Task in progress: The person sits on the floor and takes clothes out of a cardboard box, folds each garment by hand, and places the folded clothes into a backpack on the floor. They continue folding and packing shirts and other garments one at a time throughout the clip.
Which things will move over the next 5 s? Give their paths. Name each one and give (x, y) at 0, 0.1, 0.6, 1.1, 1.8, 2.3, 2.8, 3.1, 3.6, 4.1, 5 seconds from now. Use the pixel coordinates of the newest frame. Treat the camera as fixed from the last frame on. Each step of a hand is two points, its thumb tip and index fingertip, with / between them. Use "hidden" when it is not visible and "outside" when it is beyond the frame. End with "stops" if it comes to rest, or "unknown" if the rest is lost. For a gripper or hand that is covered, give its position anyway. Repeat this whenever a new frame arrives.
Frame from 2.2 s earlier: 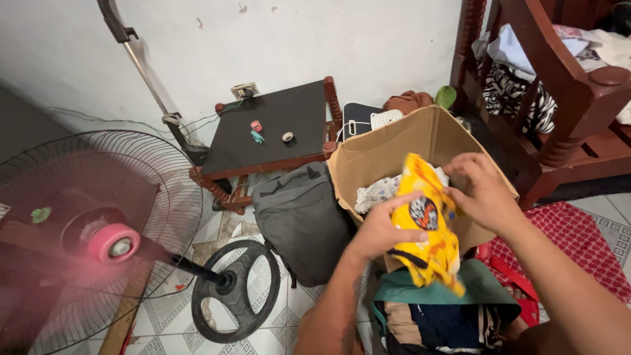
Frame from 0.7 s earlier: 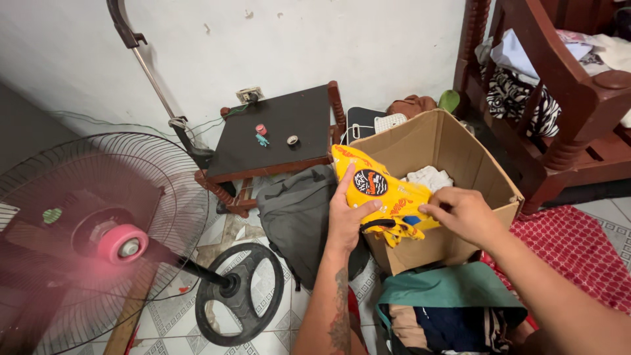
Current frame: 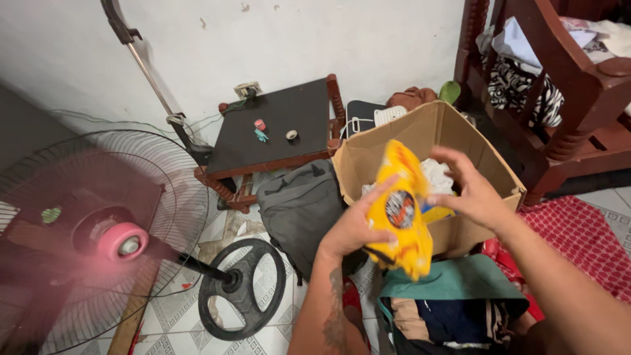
yellow printed garment: (400, 211) (417, 232) (433, 205) (432, 209) (419, 211) (433, 266) (441, 325) (435, 294) (434, 306) (436, 301) (437, 273)
left hand: (395, 241)/(396, 178) (398, 261)/(414, 195) (382, 211)/(383, 189) (393, 205)/(381, 181) (397, 200)/(374, 175) (399, 271)/(411, 249) (421, 323)/(418, 308) (419, 286)/(412, 240) (430, 348)/(432, 316) (422, 290)/(405, 273) (419, 301)/(413, 274)
right hand: (435, 201)/(439, 158) (430, 218)/(435, 151) (455, 201)/(442, 189) (463, 186)/(452, 179) (448, 193)/(440, 173) (473, 250)/(452, 232) (463, 304)/(464, 289) (457, 267)/(460, 255) (480, 306)/(461, 299) (453, 290)/(462, 273) (467, 266)/(478, 255)

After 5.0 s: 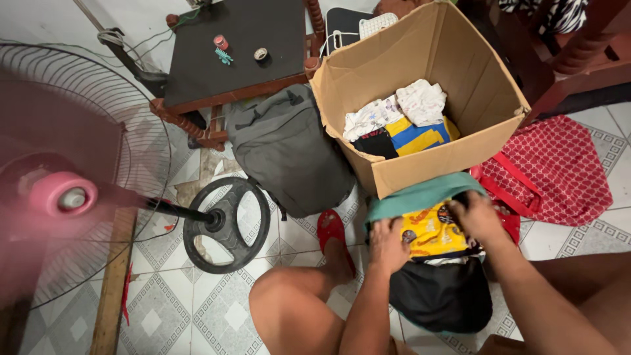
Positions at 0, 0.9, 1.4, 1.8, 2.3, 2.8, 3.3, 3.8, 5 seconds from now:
yellow printed garment: (432, 231) (419, 245) (407, 240) (409, 235) (417, 252) stops
black garment: (375, 144) (375, 144) (375, 144) (375, 144) (375, 144) (375, 144) (375, 144) (375, 144) (372, 177)
cardboard box: (418, 103) (418, 103) (418, 103) (418, 103) (418, 103) (415, 112) (410, 110) (417, 113) (420, 121)
left hand: (403, 244)/(398, 218) (426, 255)/(392, 220) (448, 337)/(440, 324) (427, 276)/(436, 277) (410, 238)/(417, 230) (392, 175)/(395, 154) (385, 172)/(386, 175) (400, 191)/(399, 191) (406, 214)/(406, 212)
right hand: (453, 206)/(465, 193) (428, 239)/(433, 224) (439, 261)/(409, 222) (429, 250)/(414, 220) (437, 233)/(425, 223) (436, 171)/(424, 148) (406, 183)/(401, 181) (413, 194)/(416, 189) (382, 170)/(381, 170)

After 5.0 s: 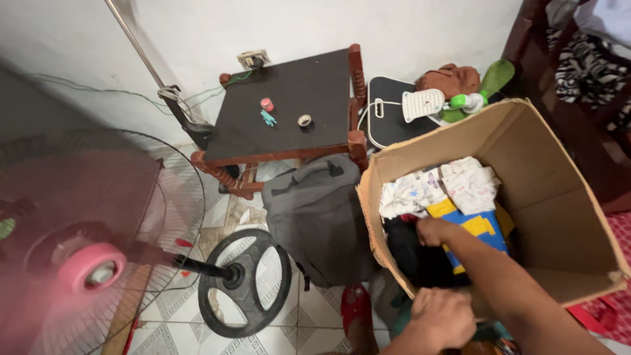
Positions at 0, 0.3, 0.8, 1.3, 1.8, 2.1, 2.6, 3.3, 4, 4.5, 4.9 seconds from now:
black garment: (416, 251) (418, 226) (512, 257) (532, 267) (468, 265) (478, 277) (540, 253) (548, 310) (570, 272) (529, 261) (531, 256)
left hand: (464, 318)/(462, 312) (464, 306)/(462, 302) (471, 263)/(462, 256) (465, 220)/(472, 202) (434, 211)/(437, 189) (441, 223)/(443, 197) (449, 232)/(458, 213) (487, 258)/(495, 253) (433, 243)/(457, 221) (392, 228)/(401, 215) (394, 222)/(397, 207)
right hand: (426, 242)/(425, 242) (438, 196)/(429, 195) (523, 237)/(512, 232) (573, 207)/(561, 188) (459, 284)/(472, 225) (478, 242)/(480, 232) (612, 190)/(612, 197) (548, 255)/(546, 215) outside outside outside

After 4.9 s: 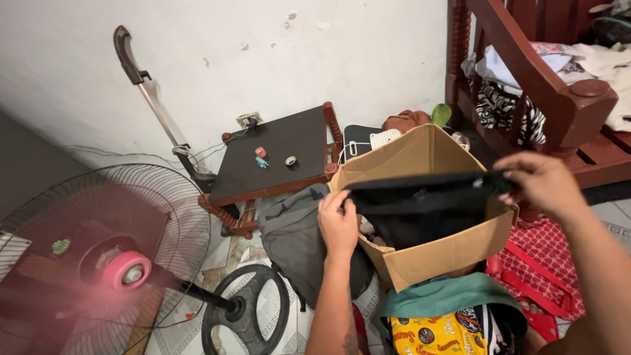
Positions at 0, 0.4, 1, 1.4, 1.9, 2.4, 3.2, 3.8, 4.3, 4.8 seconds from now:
black garment: (426, 207) (428, 209) (429, 209) (424, 216) (426, 209) (428, 204) (437, 202) (454, 241) (431, 186) (431, 222)
left hand: (348, 203)/(349, 194) (359, 211)/(353, 197) (350, 201)/(351, 197) (362, 203)/(358, 203) (359, 205)/(346, 207) (358, 204)/(349, 204) (356, 211)/(357, 204) (369, 212)/(374, 204) (371, 206)/(376, 195) (369, 212)/(367, 202)
right hand: (511, 169)/(501, 164) (517, 162)/(509, 157) (498, 179)/(496, 166) (492, 197)/(470, 193) (504, 180)/(496, 169) (507, 181)/(506, 177) (526, 160)/(528, 151) (496, 181)/(485, 172) (513, 151)/(485, 155) (471, 188)/(469, 175)

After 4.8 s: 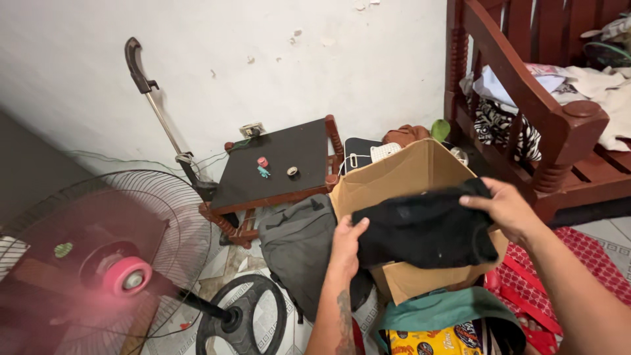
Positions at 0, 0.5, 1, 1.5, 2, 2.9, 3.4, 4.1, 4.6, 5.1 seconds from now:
black garment: (426, 229) (418, 209) (415, 223) (416, 212) (424, 246) (405, 242) (408, 226) (427, 260) (411, 266) (408, 225)
left hand: (365, 219)/(364, 209) (342, 209)/(340, 198) (357, 241)/(355, 211) (351, 222)/(345, 214) (344, 214)/(352, 211) (417, 235)/(392, 220) (380, 231)/(373, 208) (395, 257)/(412, 254) (397, 244)/(405, 228) (379, 227)/(372, 201)
right hand: (464, 196)/(462, 183) (481, 182)/(491, 152) (467, 219)/(456, 194) (481, 187)/(477, 181) (466, 196)/(466, 194) (411, 223)/(392, 216) (433, 207)/(437, 202) (408, 228)/(410, 210) (425, 259)/(407, 239) (447, 206)/(443, 192)

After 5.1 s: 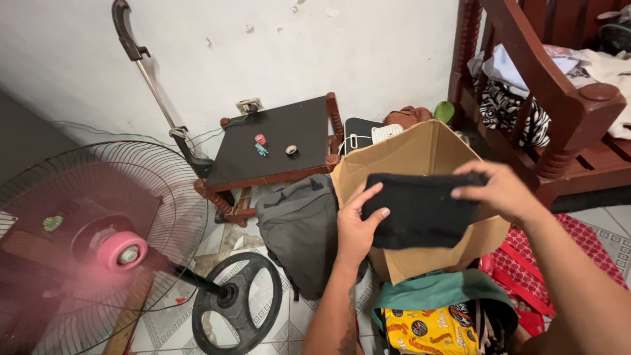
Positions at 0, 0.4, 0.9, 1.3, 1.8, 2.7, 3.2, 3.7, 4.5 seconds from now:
black garment: (418, 210) (418, 195) (419, 209) (451, 240) (460, 325) (456, 302) (458, 308) (451, 320) (450, 318)
left hand: (388, 211)/(383, 185) (390, 212)/(373, 175) (392, 224)/(387, 187) (414, 263)/(416, 217) (440, 326)/(439, 300) (429, 285)/(427, 277) (450, 300)/(444, 281) (459, 347)/(438, 294) (452, 349)/(433, 299)
right hand: (458, 193)/(454, 179) (449, 194)/(443, 172) (452, 200)/(443, 181) (491, 235)/(475, 205) (487, 324)/(479, 295) (481, 288)/(488, 263) (470, 296)/(475, 277) (450, 313)/(446, 293) (476, 350)/(444, 301)

